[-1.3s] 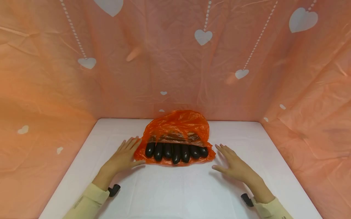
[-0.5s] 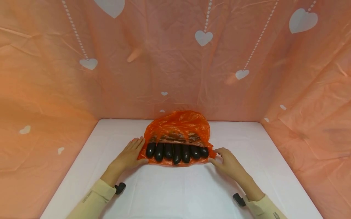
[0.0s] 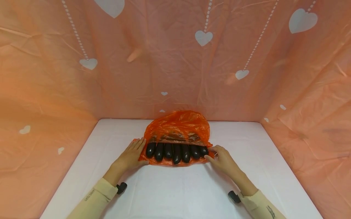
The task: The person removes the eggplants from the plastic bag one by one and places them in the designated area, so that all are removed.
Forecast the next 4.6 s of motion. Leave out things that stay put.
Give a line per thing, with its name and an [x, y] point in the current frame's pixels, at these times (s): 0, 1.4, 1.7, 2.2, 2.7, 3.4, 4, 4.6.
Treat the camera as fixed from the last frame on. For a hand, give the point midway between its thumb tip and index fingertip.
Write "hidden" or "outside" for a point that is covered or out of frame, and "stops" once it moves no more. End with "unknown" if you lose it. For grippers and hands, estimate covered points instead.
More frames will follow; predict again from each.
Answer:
dark eggplant with green stem: [202, 149] [202, 148] [202, 148] [202, 148] [205, 148] [211, 151] [217, 155] [226, 160]
right hand: [205, 154] [202, 151] [202, 151] [203, 151] [207, 151] [214, 157] [221, 161] [232, 165]

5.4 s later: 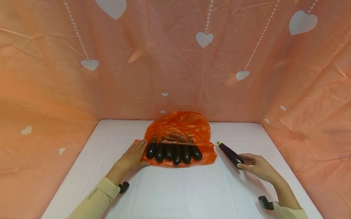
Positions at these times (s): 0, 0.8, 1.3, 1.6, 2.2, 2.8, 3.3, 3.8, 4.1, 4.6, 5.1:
dark eggplant with green stem: [230, 155] [223, 149] [221, 149] stops
right hand: [235, 161] [226, 156] [223, 155] [222, 155] [222, 155] [221, 151] [214, 153] [204, 157] [200, 156] [197, 155] [196, 155]

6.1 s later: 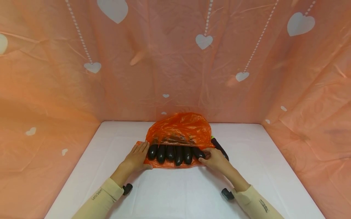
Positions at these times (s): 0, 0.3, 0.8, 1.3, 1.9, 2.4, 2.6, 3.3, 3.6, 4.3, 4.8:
dark eggplant with green stem: [197, 151] [200, 153] [204, 155] [207, 158] [208, 160] [210, 152] [212, 148] [220, 143] [222, 142] [226, 144] [227, 147]
right hand: [199, 157] [203, 158] [208, 162] [212, 165] [215, 167] [217, 161] [219, 157] [225, 152] [227, 152] [230, 153] [231, 155]

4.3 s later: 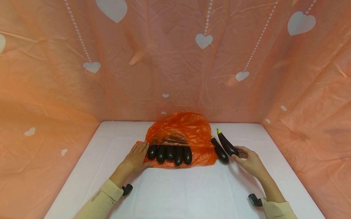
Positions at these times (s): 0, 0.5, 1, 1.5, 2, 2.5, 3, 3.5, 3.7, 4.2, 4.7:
right hand: [230, 153] [231, 155] [231, 157] [232, 158] [234, 155] [235, 150] [224, 151] [211, 154] [206, 156] [196, 158] [190, 158]

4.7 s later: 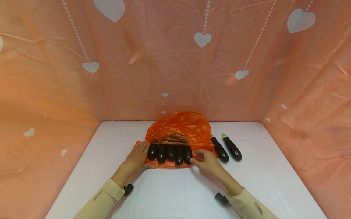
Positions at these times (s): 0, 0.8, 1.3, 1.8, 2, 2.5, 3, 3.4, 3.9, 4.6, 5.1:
dark eggplant with pale stem: [188, 153] [188, 152] [188, 152] [188, 151] [189, 151] [192, 150] [197, 150] [202, 151] [208, 152] [219, 145] [226, 140]
right hand: [190, 157] [188, 157] [186, 159] [189, 158] [191, 158] [195, 155] [202, 155] [209, 155] [216, 155] [228, 149] [235, 145]

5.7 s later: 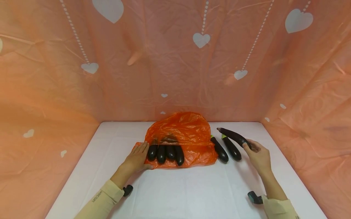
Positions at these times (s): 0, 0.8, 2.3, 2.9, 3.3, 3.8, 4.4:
dark eggplant with pale stem: [236, 137] [240, 140] [232, 145] stops
right hand: [243, 143] [246, 146] [237, 153] [237, 150] [228, 150] [216, 152] [199, 155]

